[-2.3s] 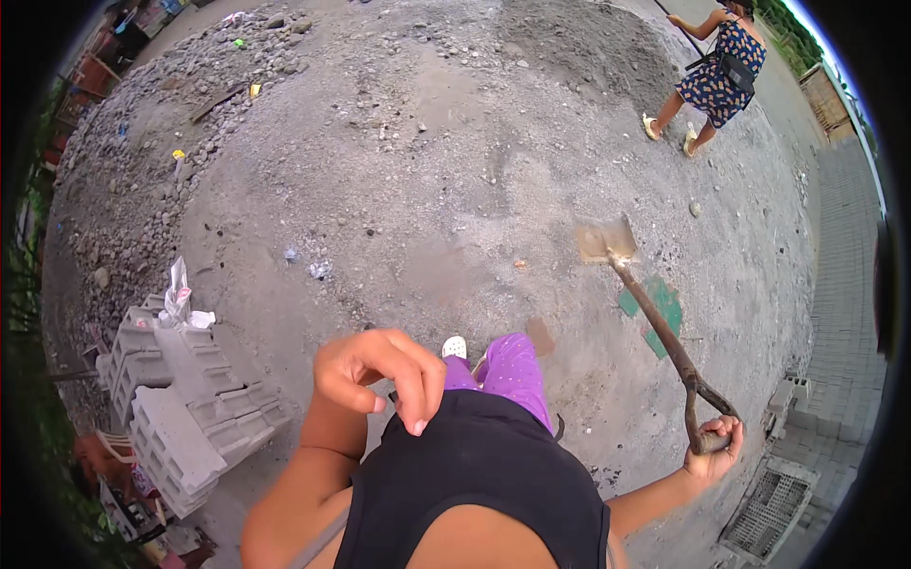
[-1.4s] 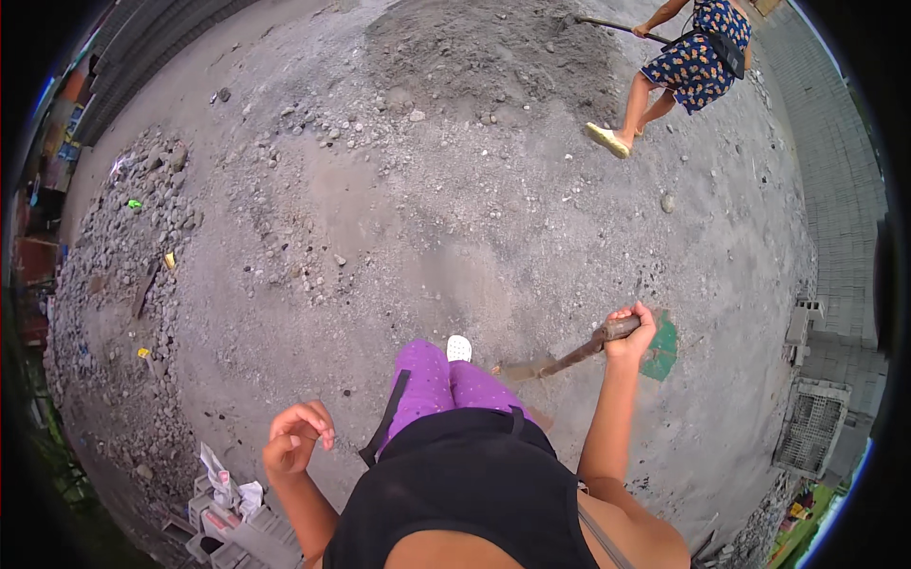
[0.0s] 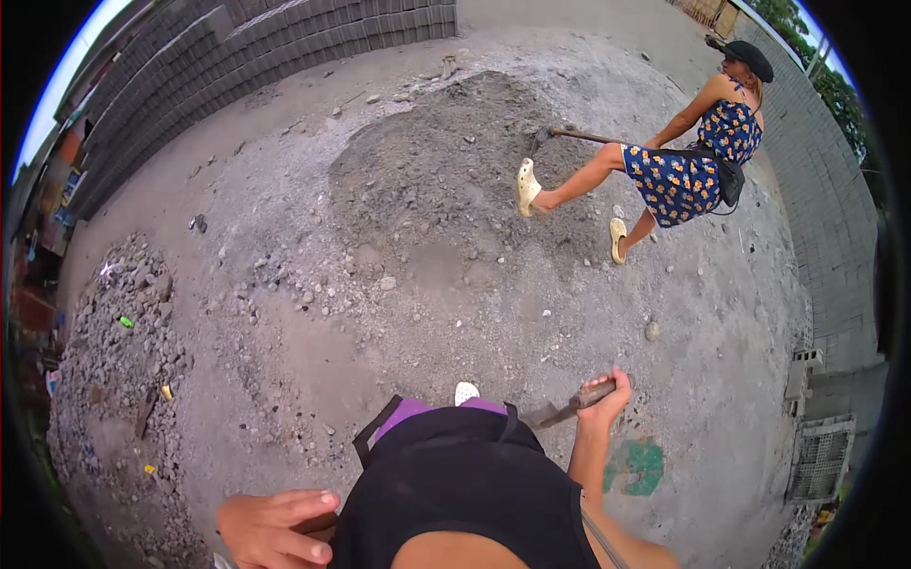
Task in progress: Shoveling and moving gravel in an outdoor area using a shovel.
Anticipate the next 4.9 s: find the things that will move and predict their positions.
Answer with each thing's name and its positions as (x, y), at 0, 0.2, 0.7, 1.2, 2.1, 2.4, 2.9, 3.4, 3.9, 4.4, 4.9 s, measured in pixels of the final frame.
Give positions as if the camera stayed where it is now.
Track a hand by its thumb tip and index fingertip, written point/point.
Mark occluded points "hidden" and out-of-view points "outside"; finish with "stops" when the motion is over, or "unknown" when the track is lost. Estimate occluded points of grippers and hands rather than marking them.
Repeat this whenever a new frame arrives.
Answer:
metal shovel with D-handle: (558, 414) (552, 380) (418, 350) (383, 384) (265, 404) (287, 426) (319, 421) (343, 405) (373, 453) (377, 465) (359, 432)
right hand: (618, 364)/(613, 372) (583, 343)/(578, 353) (472, 323)/(470, 339) (433, 409)/(433, 416) (203, 433)/(216, 429) (268, 411)/(275, 415) (297, 423)/(305, 429) (343, 440)/(348, 441) (406, 474)/(407, 476) (424, 484)/(423, 487) (397, 437)/(396, 442)

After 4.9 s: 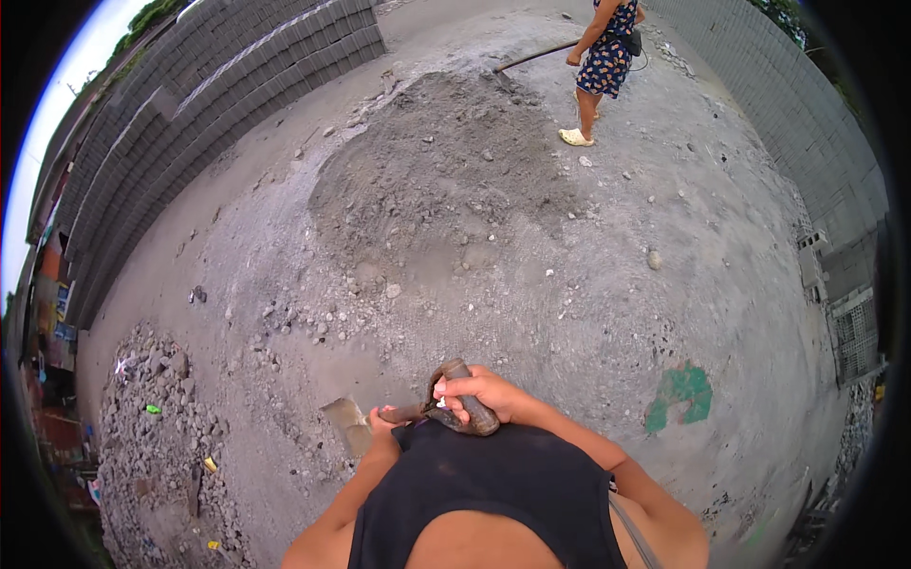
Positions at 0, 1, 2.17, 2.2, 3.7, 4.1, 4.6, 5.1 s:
metal shovel with D-handle: (406, 414) (383, 407) (381, 407) (382, 408) (391, 424) (378, 416) (365, 404) (380, 387)
left hand: (374, 400)/(383, 406) (357, 407)/(372, 403) (356, 401)/(359, 403) (355, 400)/(359, 402) (372, 429)/(372, 425) (366, 419)/(368, 415) (357, 405)/(360, 399) (362, 398)/(365, 388)
right hand: (440, 382)/(441, 391) (417, 366)/(420, 369) (512, 366)/(522, 362) (512, 366)/(522, 362) (490, 354)/(494, 351) (475, 349)/(479, 347) (478, 347)/(480, 346) (489, 302)/(491, 300)

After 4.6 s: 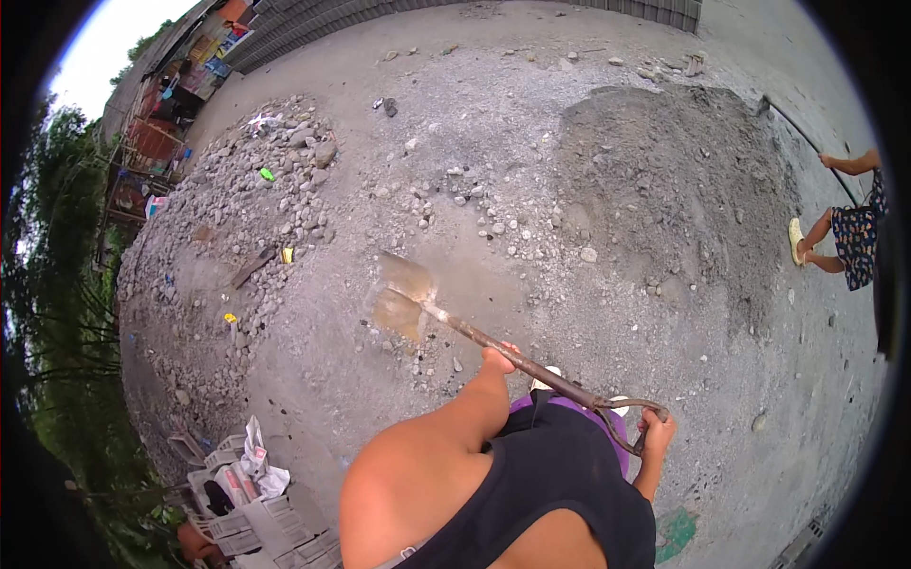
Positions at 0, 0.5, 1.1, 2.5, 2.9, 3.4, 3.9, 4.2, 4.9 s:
metal shovel with D-handle: (510, 356) (539, 355) (580, 308) (650, 318) (623, 341) (621, 385) (622, 431) (628, 427) (641, 379)
left hand: (492, 340)/(500, 339) (506, 344)/(518, 338) (508, 255)/(516, 260) (636, 291)/(651, 301) (616, 315)/(626, 327) (620, 352)/(629, 367) (635, 421)/(628, 439) (646, 416)/(643, 434) (649, 372)/(649, 375)
right hand: (647, 405)/(648, 404) (680, 371)/(681, 369) (672, 360)/(671, 362) (670, 431)/(667, 432) (634, 475)/(629, 477) (619, 519)/(614, 521) (505, 546)/(503, 549) (514, 533)/(510, 536) (618, 540)/(613, 541)

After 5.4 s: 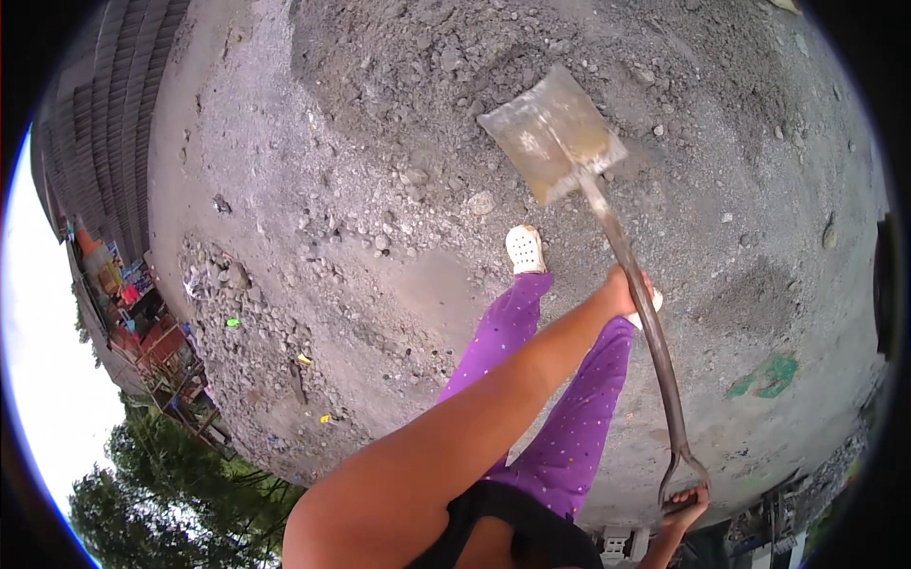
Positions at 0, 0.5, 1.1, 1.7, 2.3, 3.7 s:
metal shovel with D-handle: (638, 287) (529, 211) (517, 333) (615, 375) (587, 440) (546, 373)
left hand: (631, 259)/(639, 270) (507, 148)/(517, 151) (506, 282)/(518, 293) (627, 370)/(633, 387) (594, 444)/(595, 455) (563, 366)/(573, 381)
right hand: (703, 482)/(694, 492) (622, 415)/(611, 426) (571, 448)/(569, 449) (512, 476)/(509, 478) outside (509, 480)/(506, 482)

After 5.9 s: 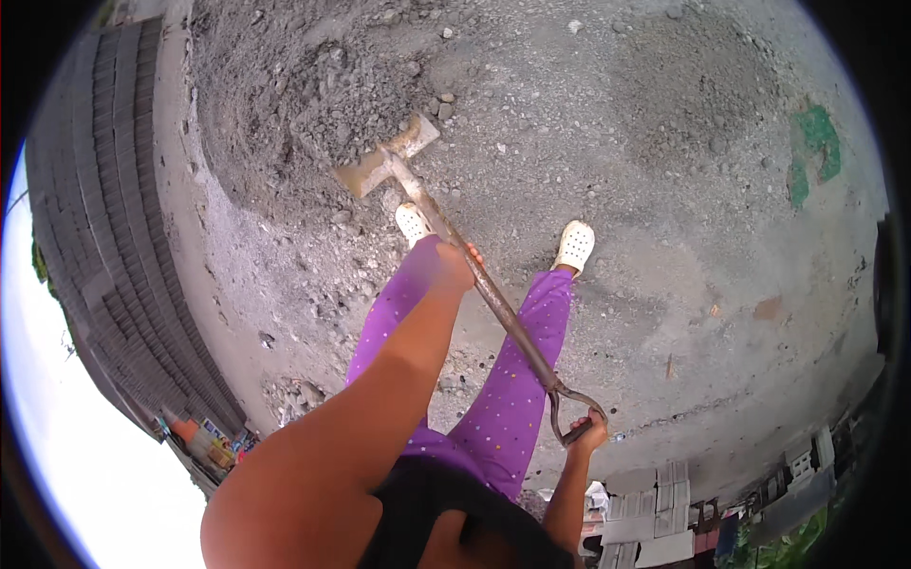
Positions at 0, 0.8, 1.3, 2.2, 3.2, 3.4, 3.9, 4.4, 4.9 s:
metal shovel with D-handle: (473, 267) (543, 290) (579, 304) (356, 214) (622, 263) (629, 264) (549, 314) (479, 211) (301, 247)
left hand: (447, 238)/(464, 240) (542, 249)/(548, 266) (581, 285)/(581, 295) (337, 187)/(340, 186) (588, 227)/(593, 242) (615, 245)/(637, 262) (543, 291)/(549, 302) (466, 198)/(467, 197) (290, 222)/(291, 217)
right hand: (595, 408)/(592, 407) (616, 458)/(615, 460) (697, 507)/(696, 512) (466, 289)/(467, 292) (569, 433)/(569, 436) (601, 448)/(600, 451) (672, 480)/(666, 488) (689, 357)/(690, 363) (348, 284)/(352, 286)

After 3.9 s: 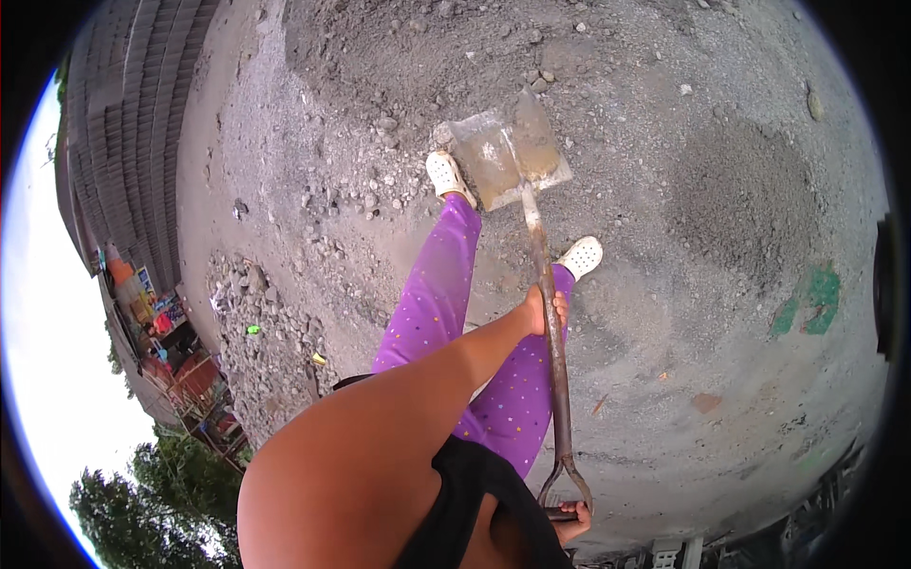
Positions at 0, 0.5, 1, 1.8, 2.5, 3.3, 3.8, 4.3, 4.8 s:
metal shovel with D-handle: (549, 302) (538, 183) (351, 128) (537, 279) (677, 233) hidden hidden hidden hidden
left hand: (552, 280)/(555, 291) (530, 166)/(534, 166) (345, 103)/(350, 99) (528, 242)/(550, 266) (626, 135)/(667, 186) outside unknown
right hand: (585, 501)/(577, 507) (666, 389)/(663, 395) (396, 180)/(398, 183) (515, 460)/(512, 460) (671, 481)/(677, 481) unknown

